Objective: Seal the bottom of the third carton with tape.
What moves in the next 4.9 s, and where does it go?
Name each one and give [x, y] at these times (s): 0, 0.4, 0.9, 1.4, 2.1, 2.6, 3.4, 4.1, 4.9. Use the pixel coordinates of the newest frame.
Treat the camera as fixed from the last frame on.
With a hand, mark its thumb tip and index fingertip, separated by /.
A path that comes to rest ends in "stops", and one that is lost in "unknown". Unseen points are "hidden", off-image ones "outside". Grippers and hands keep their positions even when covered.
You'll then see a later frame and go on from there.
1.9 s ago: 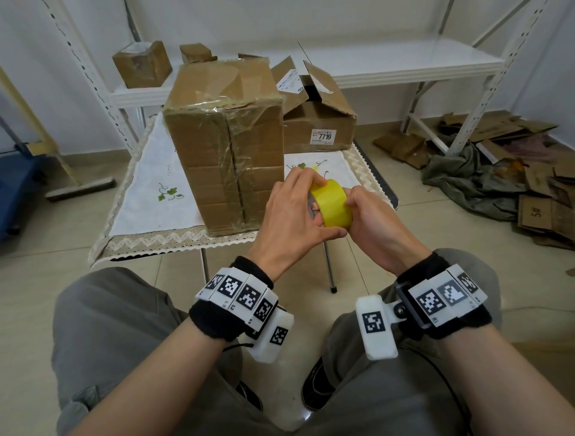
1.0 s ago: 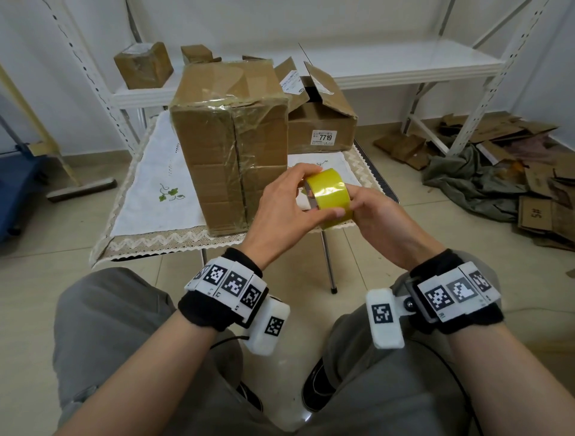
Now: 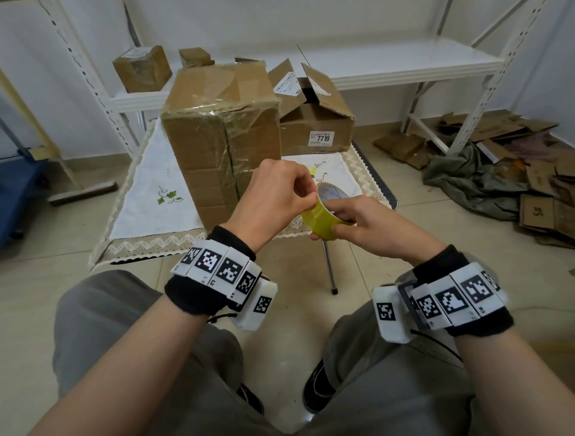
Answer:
left hand: [313, 195]/[314, 196] [312, 201]/[310, 201] [317, 192]/[316, 186] [313, 189]/[315, 188] [313, 201]/[313, 201] [312, 214]/[308, 212] [319, 197]/[316, 191] [312, 207]/[309, 206] [327, 216]/[324, 186]
right hand: [328, 229]/[304, 215] [330, 229]/[302, 214] [329, 229]/[306, 216] [330, 230]/[305, 212] [331, 232]/[307, 218] [324, 237]/[305, 227] [332, 230]/[307, 214] [325, 236]/[307, 227] [333, 231]/[310, 219]

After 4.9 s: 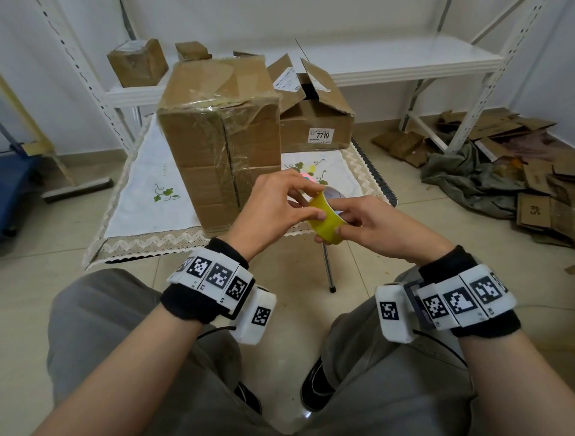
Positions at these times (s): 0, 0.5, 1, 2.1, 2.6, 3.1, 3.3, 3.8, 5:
yellow tape roll: [327, 216] [328, 212] [339, 210] [332, 87] [299, 82] [300, 91] [297, 90] [287, 79] [297, 87]
left hand: [327, 215]/[324, 185] [320, 194]/[320, 195] [304, 189]/[304, 192] [250, 54]/[230, 44] [172, 99]/[140, 87] [173, 100]/[146, 88] [173, 109]/[147, 96] [174, 107]/[151, 93] [177, 107]/[153, 62]
right hand: [333, 230]/[310, 217] [335, 224]/[310, 208] [341, 203]/[341, 224] [335, 70]/[355, 99] [258, 82]/[293, 77] [265, 86]/[295, 71] [261, 86]/[289, 62] [243, 75]/[286, 53] [253, 82]/[295, 68]

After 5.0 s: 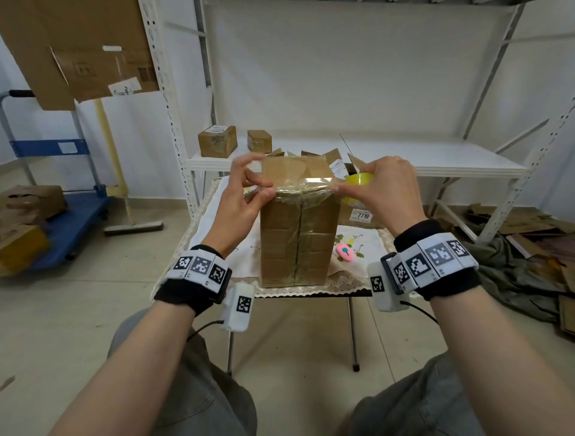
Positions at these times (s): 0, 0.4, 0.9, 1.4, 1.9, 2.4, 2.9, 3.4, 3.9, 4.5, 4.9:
yellow tape roll: [358, 185] [358, 186] [358, 184] [354, 185] [364, 194] [380, 190] [378, 192] [381, 193] [383, 194] [383, 185] [384, 185]
small pink box cutter: [345, 252] [345, 252] [345, 252] [345, 252] [345, 252] [345, 252] [345, 252] [344, 250] [353, 243] [368, 231] [368, 219]
left hand: [272, 189]/[265, 162] [274, 189]/[275, 186] [298, 192]/[298, 178] [325, 195]/[329, 172] [332, 193]/[335, 175] [334, 194]/[338, 180] [366, 212]/[359, 192] [368, 209]/[359, 199] [366, 208]/[367, 198] [368, 195]/[365, 191] [362, 189]/[367, 186]
right hand: [328, 180]/[356, 172] [328, 180]/[357, 175] [330, 180]/[357, 167] [328, 179]/[352, 170] [364, 186]/[372, 182] [365, 187]/[386, 175] [372, 183]/[383, 176] [339, 249]/[337, 245] [351, 249]/[346, 244] [365, 236]/[356, 230] [363, 222]/[359, 215]

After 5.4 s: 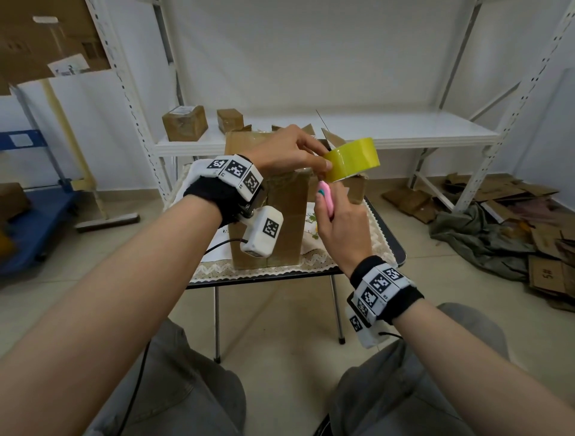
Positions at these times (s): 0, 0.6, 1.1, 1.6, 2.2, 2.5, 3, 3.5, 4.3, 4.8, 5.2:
yellow tape roll: [350, 159] [351, 160] [349, 166] [351, 168] [354, 167] [353, 168] [350, 195] [352, 203] [334, 230] [341, 221] hidden
tall taped cardboard carton: [271, 200] [271, 200] [271, 200] [271, 200] [271, 200] [271, 200] [271, 200] [271, 200] [265, 203] [251, 201] [240, 147]
small pink box cutter: [325, 197] [324, 227] [318, 230] stops
left hand: [330, 166]/[335, 157] [329, 164]/[333, 159] [331, 169]/[333, 162] [322, 169]/[312, 170] [320, 179]/[310, 184] [316, 175]/[307, 183] [315, 166]/[309, 172] [322, 182]/[308, 183] [288, 150]/[278, 125] [239, 147]/[240, 135] [138, 98]/[176, 139]
right hand: [319, 194]/[323, 192] [321, 223]/[326, 237] [365, 152]/[358, 146] [349, 162]/[357, 151] [350, 163]/[362, 146] [350, 163]/[365, 149] [338, 190]/[363, 181] [343, 194]/[362, 189] [322, 213]/[343, 196] [292, 211]/[292, 232] [309, 147]/[310, 147]

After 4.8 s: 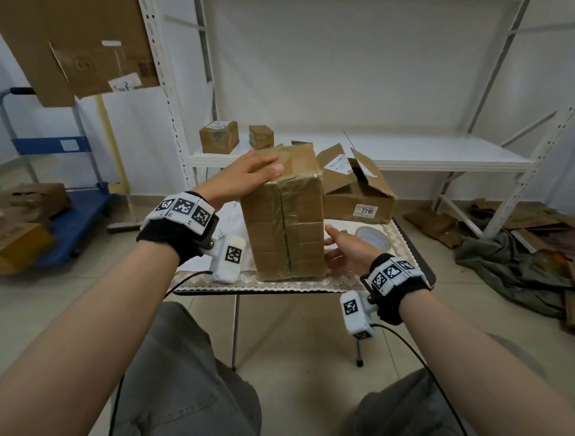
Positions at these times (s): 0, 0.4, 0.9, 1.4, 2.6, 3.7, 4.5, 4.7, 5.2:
tall taped cardboard carton: [285, 214] [282, 164] [293, 213] [290, 214] stops
left hand: [283, 163]/[282, 152] [200, 116]/[227, 153] [259, 229]/[265, 237] [287, 192]/[285, 179] [299, 198]/[274, 189] [279, 202]/[270, 186] [310, 190]/[310, 179] [313, 190]/[313, 181] [306, 184]/[309, 168]
right hand: [323, 227]/[322, 248] [348, 167]/[347, 167] [282, 185]/[268, 161] [310, 180]/[298, 166] [361, 251]/[364, 248] [293, 189]/[292, 178] [317, 188]/[320, 165] [320, 186]/[324, 162] [360, 203]/[354, 193]

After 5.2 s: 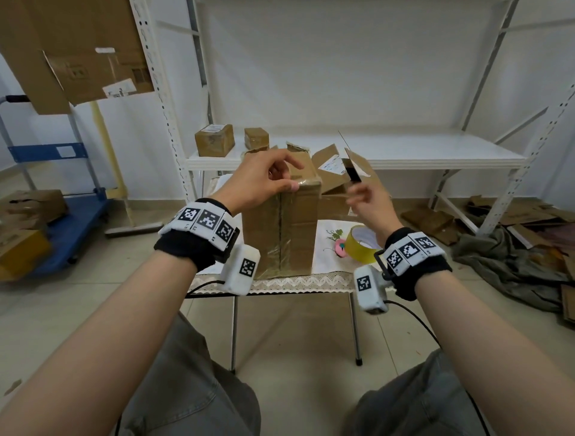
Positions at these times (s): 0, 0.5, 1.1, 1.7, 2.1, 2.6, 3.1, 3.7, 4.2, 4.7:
yellow tape roll: [363, 244] [361, 242] [382, 225] [383, 234] [385, 237] [383, 244] [378, 245] [374, 242] [375, 251] [379, 247]
left hand: [298, 185]/[301, 169] [337, 183]/[333, 179] [378, 247]/[369, 203] [374, 241]/[376, 218] [385, 250]/[384, 226] [371, 252]/[378, 239] [381, 249]/[374, 236] [376, 246]/[373, 247] [378, 255]/[379, 244] [372, 253]/[371, 247]
right hand: [352, 203]/[346, 193] [376, 252]/[367, 248] [381, 255]/[389, 242] [377, 254]/[385, 243] [382, 232]/[376, 235] [384, 233]/[375, 233] [379, 240]/[370, 236] [374, 236]/[363, 239] [378, 236]/[370, 240] [381, 233]/[370, 238]

